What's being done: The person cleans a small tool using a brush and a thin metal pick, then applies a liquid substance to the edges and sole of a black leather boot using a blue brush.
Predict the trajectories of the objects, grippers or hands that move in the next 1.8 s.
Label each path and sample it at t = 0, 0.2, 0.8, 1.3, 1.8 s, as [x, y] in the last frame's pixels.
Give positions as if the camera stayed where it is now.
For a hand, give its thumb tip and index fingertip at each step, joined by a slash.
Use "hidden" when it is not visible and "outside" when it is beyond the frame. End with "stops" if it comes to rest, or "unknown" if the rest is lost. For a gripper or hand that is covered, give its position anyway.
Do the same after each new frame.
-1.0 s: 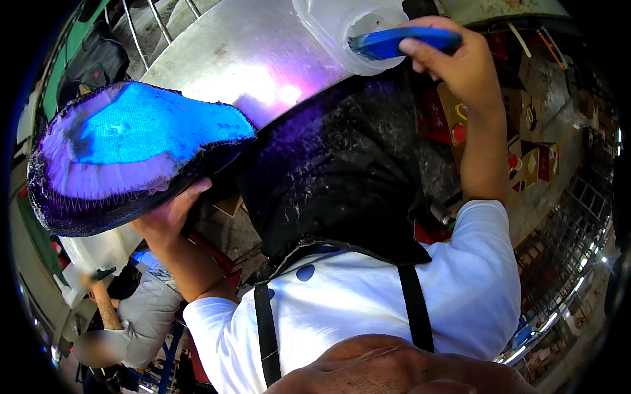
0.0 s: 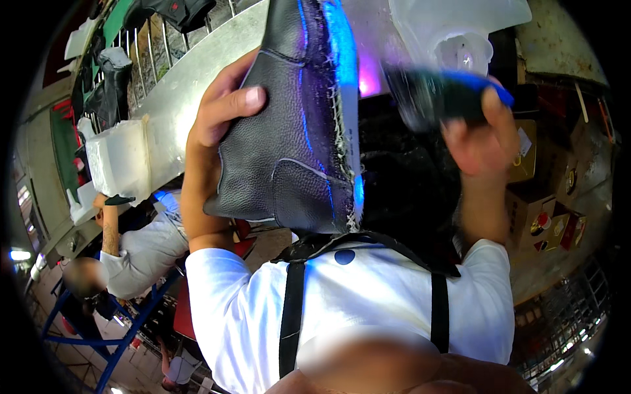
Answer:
black leather boot: [296, 123] [302, 131] [260, 135] [254, 133] [250, 129]
blue-green brush: [446, 91] [416, 61] [396, 133] outside [354, 126]
left hand: [255, 94]/[292, 49] [262, 82]/[294, 48] [223, 102]/[267, 57] [223, 113]/[261, 61] [221, 93]/[247, 53]
right hand: [498, 94]/[464, 82] [452, 92]/[423, 57] [401, 142]/[385, 97] [399, 28]/outside [357, 138]/[345, 101]

